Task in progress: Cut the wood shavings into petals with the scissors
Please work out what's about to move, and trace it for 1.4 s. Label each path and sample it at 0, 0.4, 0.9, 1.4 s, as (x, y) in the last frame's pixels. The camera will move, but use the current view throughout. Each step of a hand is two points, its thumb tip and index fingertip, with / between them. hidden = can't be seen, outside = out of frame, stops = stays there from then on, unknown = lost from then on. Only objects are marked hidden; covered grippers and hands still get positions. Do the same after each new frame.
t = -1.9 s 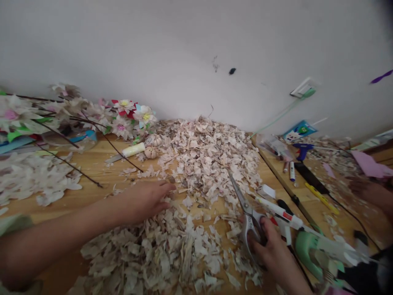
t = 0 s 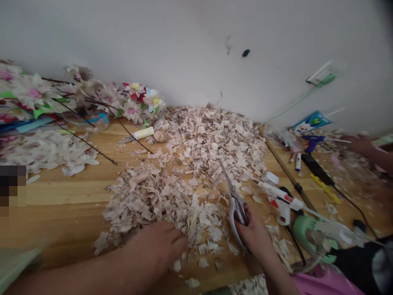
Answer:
scissors with grey and white handles: (233, 197) (234, 189) (238, 185) (211, 166)
small pale wood shaving: hidden hidden (170, 187) (181, 181)
left hand: (176, 255)/(176, 258) (174, 192)/(172, 197) (174, 185)/(177, 182) (182, 183)/(179, 170)
right hand: (231, 215)/(235, 212) (224, 203)/(231, 198) (225, 195)/(233, 191) (196, 182)/(204, 179)

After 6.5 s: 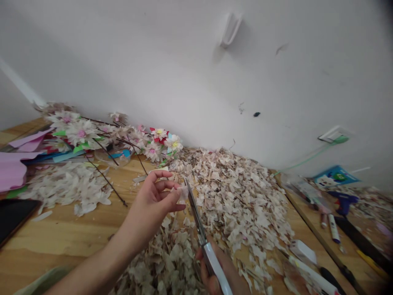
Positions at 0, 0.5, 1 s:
small pale wood shaving: (182, 194) (179, 191) (202, 230)
left hand: (186, 186)/(172, 176) (184, 185)/(169, 175) (201, 230)/(199, 201)

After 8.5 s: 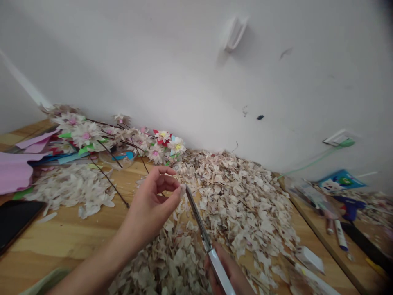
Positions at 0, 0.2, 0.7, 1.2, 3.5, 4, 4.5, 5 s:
scissors with grey and white handles: (208, 246) (207, 246) hidden hidden (242, 226) (237, 213) (223, 207) (232, 206)
long pale wood shaving: hidden hidden hidden hidden hidden hidden (212, 217) (206, 224)
left hand: (184, 186)/(176, 175) (187, 189)/(177, 177) (190, 192)/(180, 182) (186, 191)/(178, 180) (187, 239)/(194, 233) (207, 249)/(209, 228) (211, 221)/(206, 206) (208, 219)/(195, 205)
right hand: (205, 253)/(198, 261) (210, 244)/(201, 268) unknown

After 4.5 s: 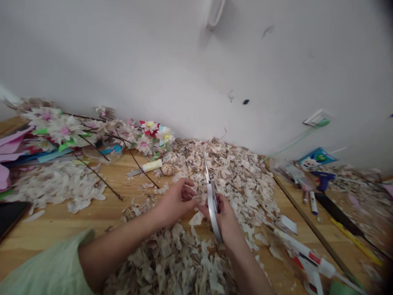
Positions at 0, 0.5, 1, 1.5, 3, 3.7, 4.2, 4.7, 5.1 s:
scissors with grey and white handles: (210, 189) (218, 188) (205, 190) (208, 186) (200, 213) (198, 215) (195, 220) (192, 224) (189, 228)
long pale wood shaving: (200, 199) (194, 206) (191, 206) (187, 207) (178, 170) (184, 167) (185, 167) (159, 171) (158, 183)
left hand: (199, 203)/(194, 190) (195, 201)/(184, 191) (193, 209)/(180, 196) (191, 206)/(178, 193) (175, 176)/(167, 171) (181, 176)/(174, 172) (182, 177)/(175, 174) (161, 173)/(148, 167) (165, 181)/(151, 171)
right hand: (198, 203)/(208, 201) (203, 202)/(213, 200) (190, 207)/(203, 200) (190, 204)/(205, 198) (189, 232)/(193, 214) (183, 232)/(184, 217) unknown

